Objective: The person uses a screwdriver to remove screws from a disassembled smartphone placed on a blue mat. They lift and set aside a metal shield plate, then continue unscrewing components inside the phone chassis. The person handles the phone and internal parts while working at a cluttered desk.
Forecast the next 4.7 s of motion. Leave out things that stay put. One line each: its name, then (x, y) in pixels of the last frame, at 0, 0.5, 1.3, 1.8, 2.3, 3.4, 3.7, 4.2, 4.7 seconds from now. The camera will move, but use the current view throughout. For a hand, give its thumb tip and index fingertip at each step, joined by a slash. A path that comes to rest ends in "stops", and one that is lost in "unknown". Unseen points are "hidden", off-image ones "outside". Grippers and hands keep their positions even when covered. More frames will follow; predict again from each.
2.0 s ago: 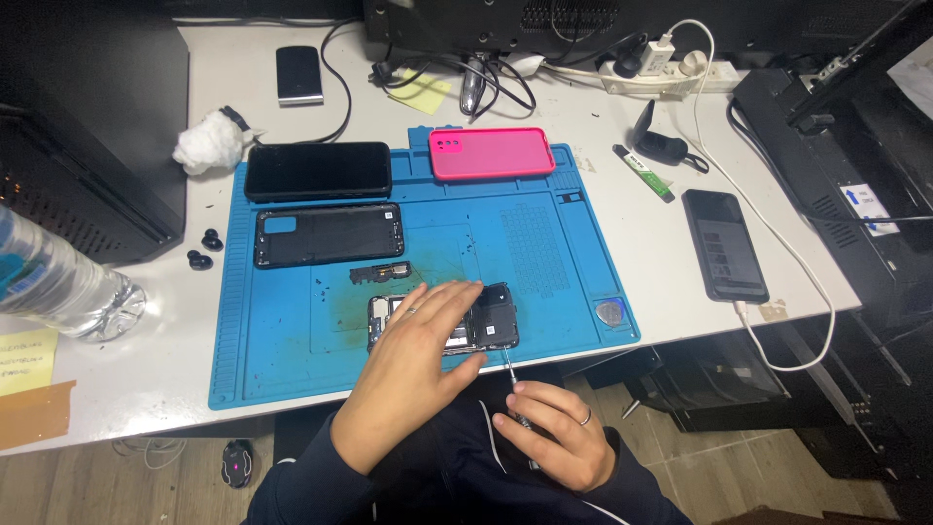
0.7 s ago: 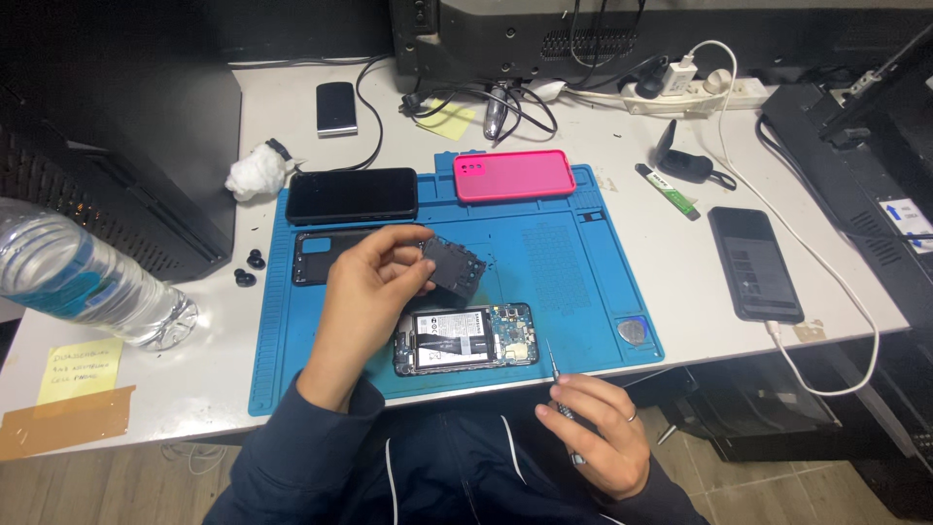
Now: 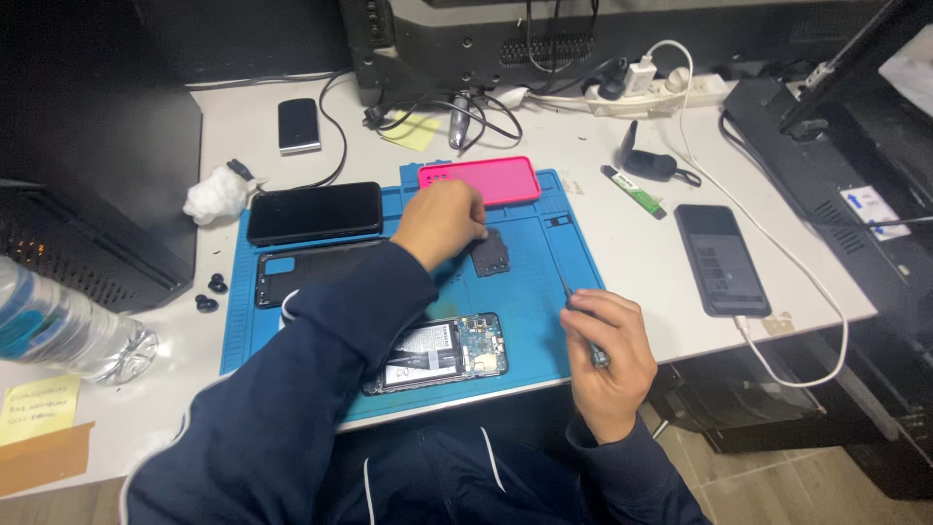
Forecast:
precision screwdriver: (582, 321) (584, 320) (543, 308) (517, 300) stops
left hand: (479, 234)/(478, 225) (483, 268)/(477, 243) (398, 400)/(382, 324) (394, 408)/(372, 337) (375, 402)/(374, 317) (328, 382)/(353, 374) (320, 376)/(352, 378) (384, 385)/(373, 328) (389, 402)/(373, 335)
right hand: (567, 312)/(560, 312) (564, 314)/(556, 312) (571, 316)/(541, 293) (477, 377)/(478, 315) (494, 379)/(474, 312) (522, 334)/(513, 334) (531, 341)/(522, 344) (507, 334)/(514, 321) (506, 372)/(513, 330)

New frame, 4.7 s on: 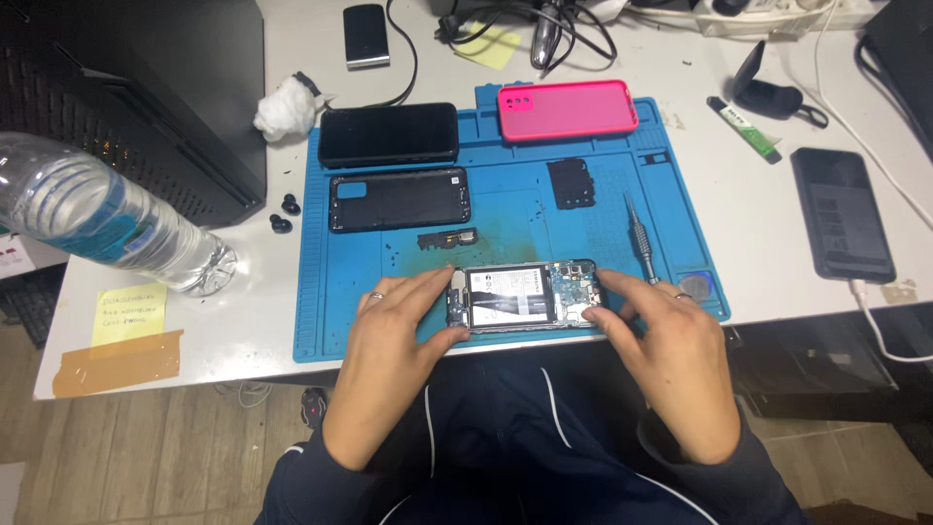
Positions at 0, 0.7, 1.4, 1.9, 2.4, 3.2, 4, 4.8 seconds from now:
small black speaker module: (446, 238) (446, 238) (425, 235) (462, 293) (458, 290) (455, 287) (458, 294) (454, 301)
left hand: (466, 337)/(451, 268) (463, 324)/(449, 266) (414, 247)/(410, 239) (465, 332)/(469, 335) (461, 321)/(466, 326) (469, 325)/(465, 320) (432, 324)/(466, 306) (436, 288)/(457, 285)
right hand: (592, 317)/(602, 274) (586, 327)/(600, 275) (586, 328)/(598, 276) (588, 328)/(599, 281) (587, 327)/(598, 281) (585, 325)/(595, 279) (585, 318)/(598, 278) (459, 356)/(454, 325)

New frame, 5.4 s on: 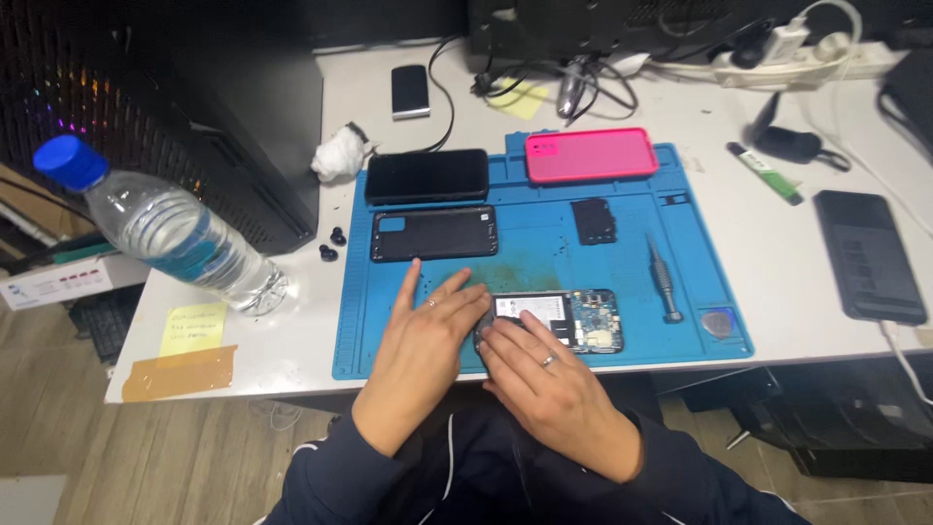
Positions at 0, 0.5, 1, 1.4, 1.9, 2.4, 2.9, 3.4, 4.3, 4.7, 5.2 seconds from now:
precision screwdriver: (662, 279) (662, 279) (681, 274) (663, 265) (658, 258) (644, 264) (644, 265) (644, 267) (640, 268) (641, 268) (600, 246)
left hand: (448, 328)/(489, 299) (507, 364)/(501, 288) (504, 360)/(492, 283) (505, 365)/(496, 286) (504, 364)/(484, 280) (409, 275)/(418, 274) (406, 280)/(408, 282) (469, 281)/(471, 285) (474, 289)/(475, 291) (473, 292)/(475, 291) (501, 350)/(491, 317)
right hand: (483, 375)/(481, 347) (641, 303)/(676, 276) (675, 281)/(681, 274) (666, 276)/(666, 260) (665, 257)/(651, 246) (656, 258)/(644, 252) (653, 261)/(642, 254) (649, 262)/(638, 254) (649, 261)/(639, 255) (649, 262)/(641, 255) (602, 248)/(600, 233)

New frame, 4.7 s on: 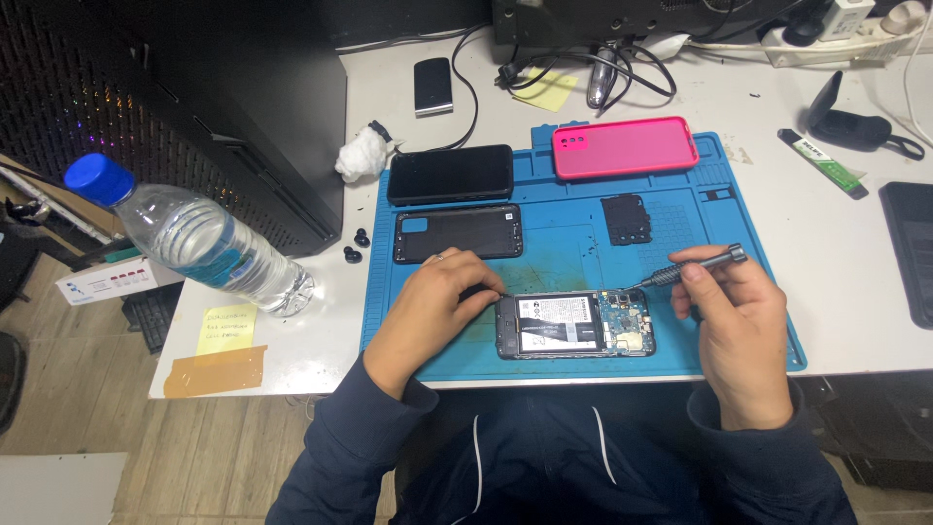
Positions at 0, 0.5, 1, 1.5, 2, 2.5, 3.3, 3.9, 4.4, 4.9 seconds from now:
precision screwdriver: (679, 271) (632, 251) (536, 250) (529, 256) (527, 255) (520, 256) (495, 256) stops
left hand: (498, 296)/(500, 294) (526, 357)/(516, 323) (522, 355)/(509, 323) stops
right hand: (688, 265)/(679, 256) (635, 253)/(632, 237) (535, 241)/(539, 235) (526, 247)/(534, 246) (524, 250)/(534, 246) (511, 254)/(513, 242) (504, 254)/(486, 214) (509, 267)/(485, 216) (511, 265)/(482, 221) (490, 270)/(477, 226)

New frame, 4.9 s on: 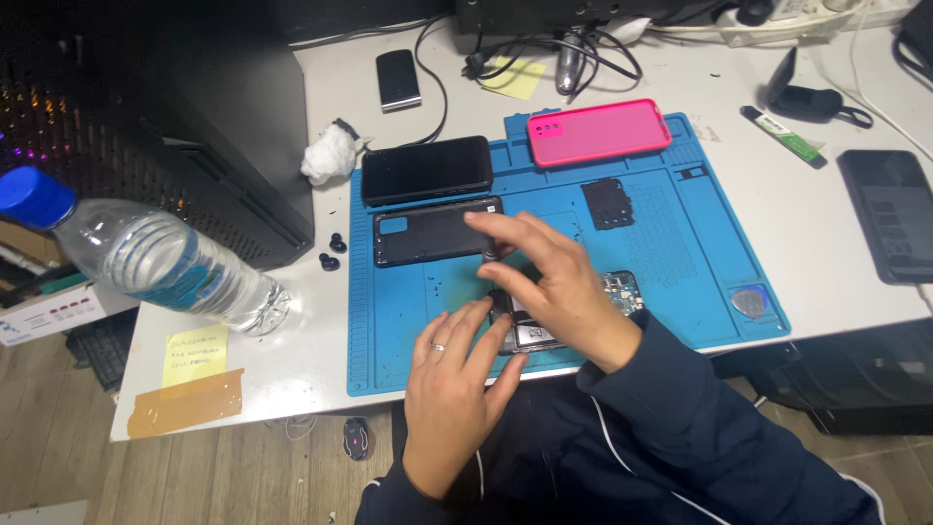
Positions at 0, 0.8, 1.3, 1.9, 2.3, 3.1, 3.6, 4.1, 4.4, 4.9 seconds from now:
precision screwdriver: (491, 257) (507, 251) (494, 260) (492, 263) (504, 254) (503, 250) (499, 235) (497, 242) (498, 241) (540, 228)
left hand: (521, 349)/(506, 319) (527, 350)/(513, 322) (526, 348)/(512, 320) (521, 347)/(512, 320) (525, 349)/(512, 323) (524, 347)/(510, 322) (525, 345)/(509, 319) (523, 345)/(510, 317) (523, 345)/(510, 318) (442, 315)/(445, 288)
right hand: (485, 266)/(468, 221) (519, 253)/(495, 209) (503, 262)/(477, 217) (495, 273)/(465, 222) (509, 253)/(485, 207) (496, 261)/(482, 214) (495, 247)/(485, 196) (500, 259)/(483, 210) (506, 253)/(486, 206) (525, 243)/(547, 181)

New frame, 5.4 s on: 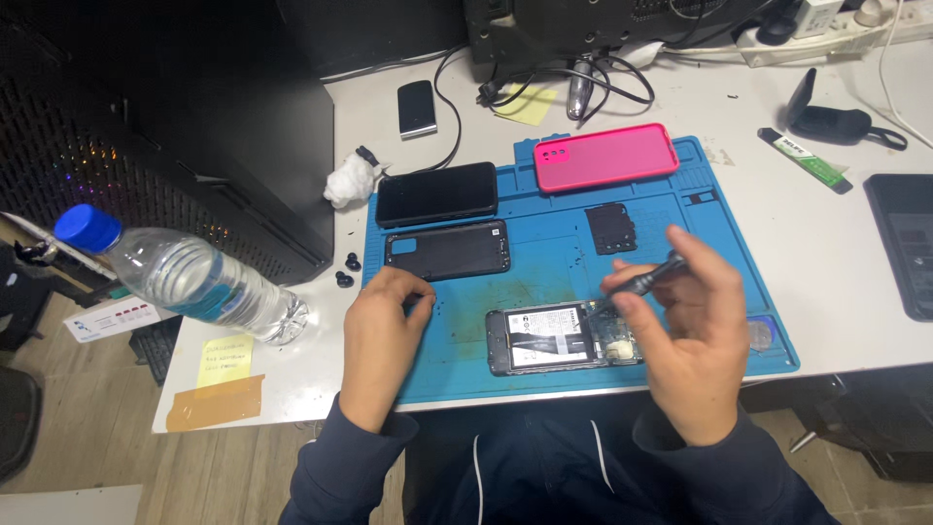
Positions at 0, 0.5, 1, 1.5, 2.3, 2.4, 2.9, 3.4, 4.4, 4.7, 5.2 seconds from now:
precision screwdriver: (640, 283) (652, 273) (651, 276) (653, 276) (640, 277) (639, 275) (514, 252) (509, 258) (495, 270) stops
left hand: (425, 301)/(429, 297) (470, 311)/(474, 313) (497, 306)/(501, 309) (498, 307)/(502, 307) (495, 328)/(504, 313) (495, 326)/(502, 316) (504, 352)/(488, 315) stops
right hand: (623, 297)/(673, 237) (643, 278)/(688, 222) (640, 284)/(684, 225) (643, 284)/(685, 227) (629, 282)/(668, 223) (629, 282)/(667, 224) (505, 265)/(509, 207) (503, 267)/(508, 210) (502, 278)/(482, 232) (500, 280)/(482, 236) (500, 273)/(474, 232)

